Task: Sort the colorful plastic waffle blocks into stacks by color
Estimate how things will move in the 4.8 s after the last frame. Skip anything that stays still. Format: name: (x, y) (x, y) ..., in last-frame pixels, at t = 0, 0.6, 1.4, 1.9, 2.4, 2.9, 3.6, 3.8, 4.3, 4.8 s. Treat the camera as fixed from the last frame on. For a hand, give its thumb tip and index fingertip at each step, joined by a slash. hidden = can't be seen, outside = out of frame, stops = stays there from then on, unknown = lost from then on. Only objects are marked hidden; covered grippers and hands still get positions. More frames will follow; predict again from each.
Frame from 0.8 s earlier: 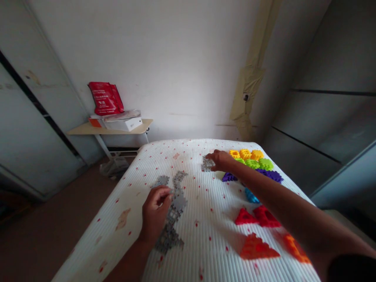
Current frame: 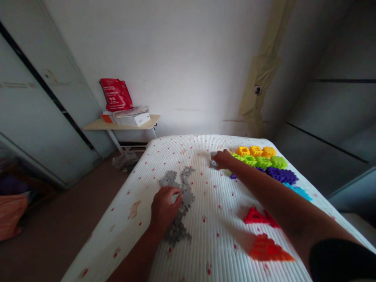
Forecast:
gray solid square waffle block: (187, 197) (187, 197) (187, 197) (191, 192) (209, 154) (215, 153) stops
gray solid square waffle block: (170, 178) (170, 178) (170, 178) (170, 178) (170, 178) (170, 178) (170, 178) (170, 178) (181, 177) (192, 183)
left hand: (180, 195)/(180, 192) (185, 204)/(184, 199) (181, 202)/(183, 197) (181, 201)/(184, 197) (180, 198)/(182, 196) (178, 197)/(181, 196) (159, 182)/(157, 177) (169, 176)/(164, 175) (177, 178)/(176, 177) (184, 185)/(186, 186)
right hand: (218, 168)/(214, 162) (206, 183)/(200, 173) (197, 201)/(191, 190) (195, 200)/(190, 188) (212, 162)/(206, 153) (220, 157)/(214, 152) (217, 154)/(212, 152) (212, 154)/(206, 151) (212, 149)/(209, 145) (201, 193)/(192, 179)

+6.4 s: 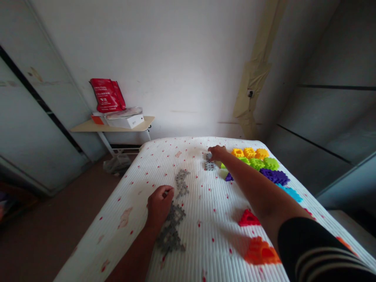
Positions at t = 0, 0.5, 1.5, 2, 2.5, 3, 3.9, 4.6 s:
gray solid square waffle block: (161, 194) (161, 194) (161, 194) (158, 207) (162, 202) (180, 202) (210, 155) (209, 156)
left hand: (172, 190)/(173, 191) (172, 190)/(173, 192) (160, 189)/(162, 187) (162, 198)/(162, 194) (163, 188)/(161, 188) (178, 190)/(175, 191) (163, 187)/(163, 190) (163, 187)/(163, 191)
right hand: (212, 161)/(208, 152) (211, 162)/(207, 154) (212, 156)/(204, 147) (225, 207)/(207, 194) (211, 194)/(201, 185) (188, 202)/(181, 187) (215, 159)/(209, 153) (212, 161)/(208, 154)

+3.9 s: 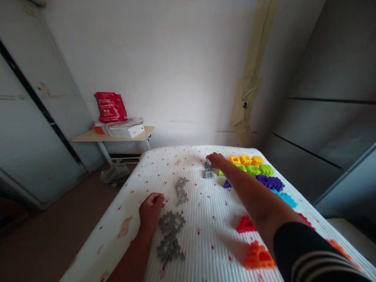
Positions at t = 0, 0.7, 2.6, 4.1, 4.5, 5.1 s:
gray triangle waffle block: (182, 182) (182, 182) (182, 182) (207, 185) (207, 186) hidden

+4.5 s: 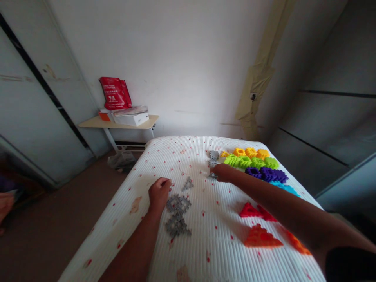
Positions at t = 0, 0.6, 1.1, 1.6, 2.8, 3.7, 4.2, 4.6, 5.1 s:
gray triangle waffle block: (188, 184) (188, 184) (189, 182) (194, 184) (214, 175) stops
gray open square waffle block: (175, 204) (175, 204) (175, 204) (175, 204) (175, 203) (186, 192) (188, 191) (213, 158) (213, 162)
left hand: (171, 180)/(170, 183) (170, 181)/(170, 183) (170, 180)/(170, 183) (170, 181)/(170, 183) (174, 208)/(177, 198) (182, 188)/(182, 188) (185, 187)/(183, 185) (175, 183)/(173, 181) (175, 183)/(174, 182)
right hand: (220, 178)/(213, 174) (192, 182)/(191, 177) (193, 190)/(189, 181) (198, 185)/(193, 180) (214, 178)/(208, 170) (199, 196)/(191, 182) (195, 197)/(187, 183) (216, 164)/(213, 157) (215, 167)/(213, 161)

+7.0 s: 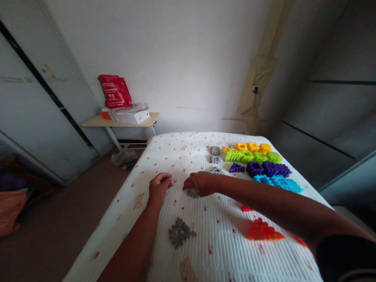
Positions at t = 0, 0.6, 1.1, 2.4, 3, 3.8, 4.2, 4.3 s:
gray square frame waffle block: (193, 191) (213, 154) (214, 156) stops
gray triangle waffle block: (185, 232) (185, 232) (185, 232) (185, 224) (196, 214) (216, 167) (214, 169) (214, 169)
left hand: (173, 178)/(171, 177) (173, 178)/(171, 177) (172, 178)/(171, 177) (175, 190)/(174, 188) (182, 208)/(190, 199) (179, 199)/(181, 194) (203, 178)/(205, 170) (205, 177)/(207, 169)
right hand: (198, 191)/(185, 191) (214, 159)/(212, 152) (217, 161)/(215, 155) (190, 231)/(190, 233) (205, 218)/(202, 210) (220, 175)/(215, 166) unknown

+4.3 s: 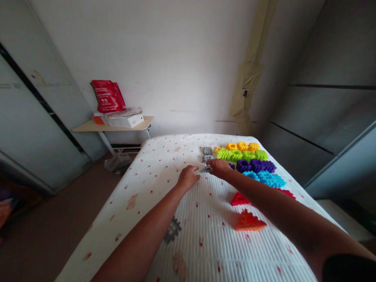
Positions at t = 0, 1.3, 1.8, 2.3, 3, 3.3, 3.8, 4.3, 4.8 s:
gray lattice square waffle block: (172, 230) (172, 230) (170, 229) (175, 211) (187, 199) (192, 204) (195, 208) (208, 154) (208, 156)
left hand: (197, 176)/(199, 169) (198, 176)/(199, 171) (166, 250)/(173, 227) (173, 200)/(175, 198) (185, 205)/(182, 186) (185, 204)/(180, 182) (190, 207)/(184, 184) (176, 193)/(173, 184) (177, 193)/(173, 185)

